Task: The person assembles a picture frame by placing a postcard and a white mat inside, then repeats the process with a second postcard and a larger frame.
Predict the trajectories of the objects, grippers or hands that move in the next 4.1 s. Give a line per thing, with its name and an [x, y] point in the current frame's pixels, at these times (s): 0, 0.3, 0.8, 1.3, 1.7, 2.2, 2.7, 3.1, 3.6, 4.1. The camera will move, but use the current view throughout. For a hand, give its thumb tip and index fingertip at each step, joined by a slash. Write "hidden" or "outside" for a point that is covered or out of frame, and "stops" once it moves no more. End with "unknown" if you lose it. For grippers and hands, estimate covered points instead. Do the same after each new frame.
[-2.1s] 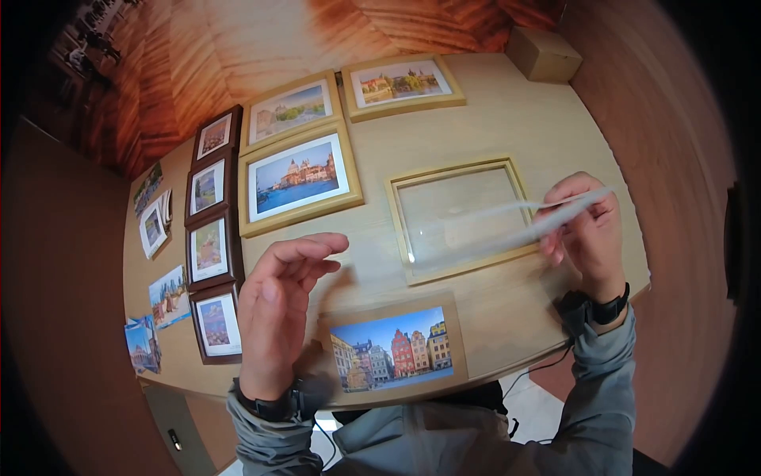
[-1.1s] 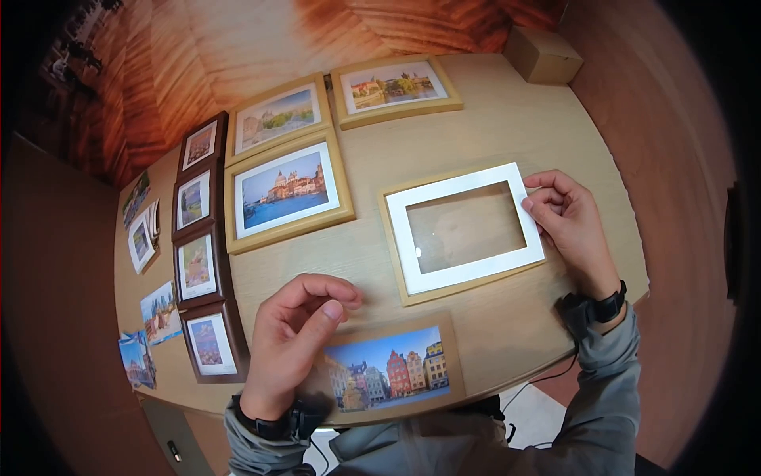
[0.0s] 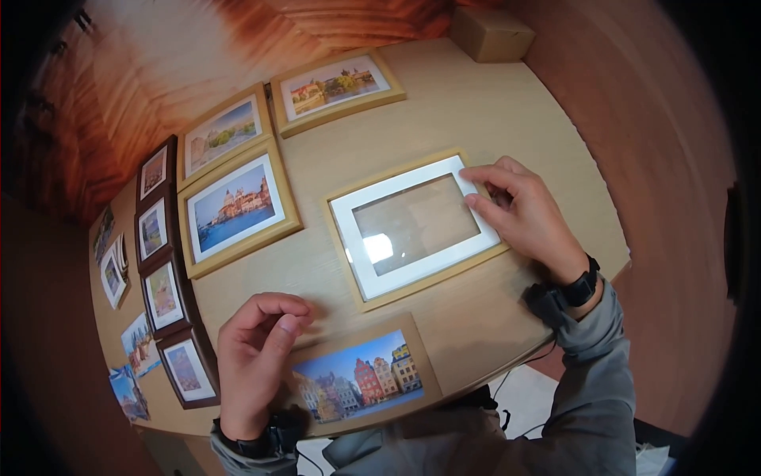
white mat board: [415, 225] [399, 248] stops
postcard of colorful houses: [358, 378] [358, 378] [361, 372] [350, 372] [339, 371] [258, 442] [118, 410] [130, 386] [126, 395] [126, 395]
left hand: [293, 316]/[301, 311] [321, 343]/[314, 320] [341, 386]/[332, 337] [330, 368]/[313, 345] [320, 360]/[312, 344] [205, 444]/[206, 423] [106, 418]/[106, 407] [106, 387]/[106, 382] [139, 380]/[118, 355] [148, 374]/[138, 360]
right hand: [474, 199]/[469, 179] [473, 194]/[466, 173] [473, 188]/[468, 174] [485, 176]/[477, 178] [493, 168]/[488, 176] [493, 166]/[488, 175] [500, 150]/[490, 154] [502, 150]/[492, 152] [496, 159]/[485, 167] [495, 165]/[485, 176]

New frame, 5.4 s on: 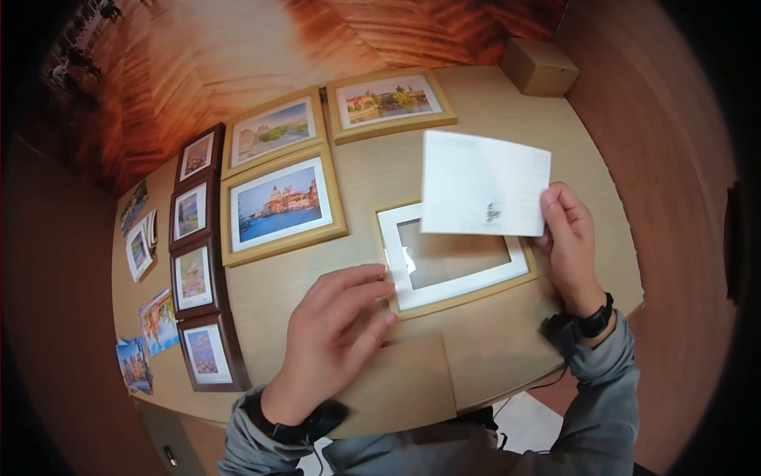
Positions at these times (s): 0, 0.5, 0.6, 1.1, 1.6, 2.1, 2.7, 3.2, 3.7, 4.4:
postcard of city skyline: [485, 184] [462, 215] [459, 225] [449, 263] [452, 267] [440, 273] stops
left hand: [389, 317]/[385, 277] [376, 327]/[377, 292] [373, 327]/[373, 298] [367, 321]/[372, 288] [374, 324]/[379, 295] [375, 323]/[377, 279] [374, 321]/[385, 288] [373, 323]/[387, 292] [370, 325]/[384, 290] [374, 323]/[379, 284]
right hand: [538, 195]/[530, 210] [521, 205]/[514, 226] [519, 209]/[513, 230] [504, 243]/[508, 257] [504, 254]/[510, 262] [497, 262]/[499, 269] [494, 261]/[496, 269] [495, 264]/[498, 270] [497, 262]/[504, 260] [498, 265]/[498, 252]

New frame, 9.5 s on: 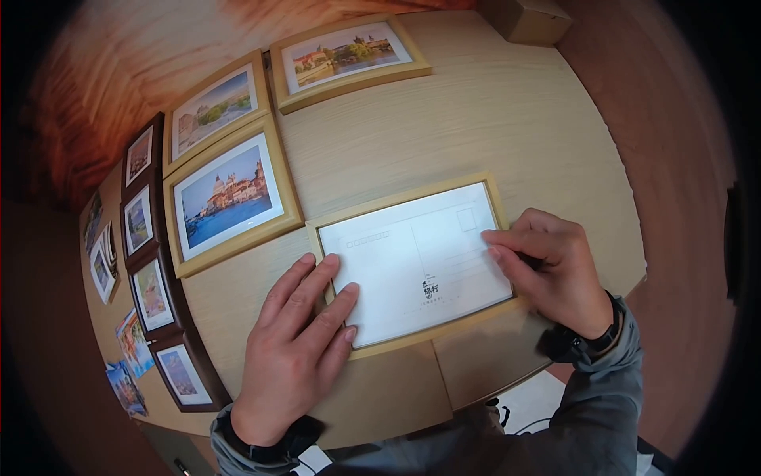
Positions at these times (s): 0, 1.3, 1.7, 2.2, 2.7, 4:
brown backing board with stand: [383, 394] [383, 394] [383, 394] [383, 394] [383, 394] [371, 416]

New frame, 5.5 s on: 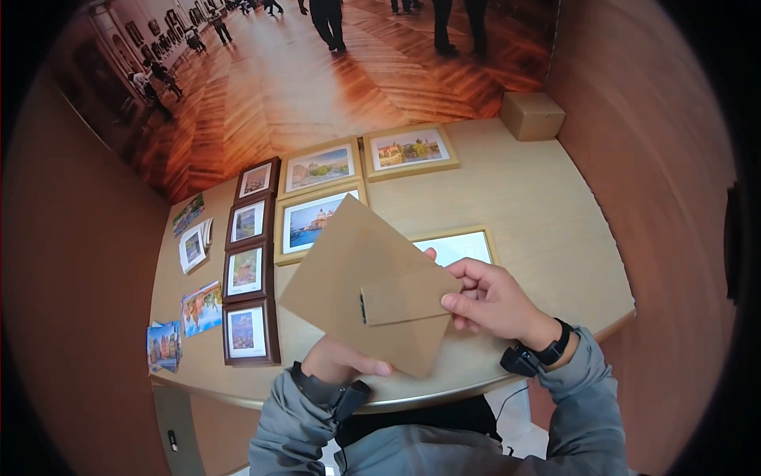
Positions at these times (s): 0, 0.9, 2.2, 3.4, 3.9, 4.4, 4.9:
white mat board: [439, 281] [439, 281] hidden hidden hidden [419, 256] [431, 229]
light wooden picture frame: [458, 251] [458, 251] [458, 251] [441, 289] [451, 293] [420, 255] [434, 227]
postcard of city skyline: [457, 252] [457, 252] hidden hidden hidden [422, 256] [434, 228]
brown backing board with stand: [370, 287] [459, 240] [441, 277] [437, 289] [442, 283] hidden hidden
left hand: [384, 373]/[407, 260] [343, 264]/[353, 265] [390, 294]/[379, 278] [380, 310]/[396, 294] [392, 317]/[391, 306] [348, 274]/[364, 271] [364, 275]/[382, 256]
right hand: [443, 297]/[436, 288] [504, 227]/[505, 240] [485, 256]/[504, 263] [483, 279]/[501, 272] [503, 234]/[501, 264] [500, 227]/[487, 259] [475, 248]/[458, 245]

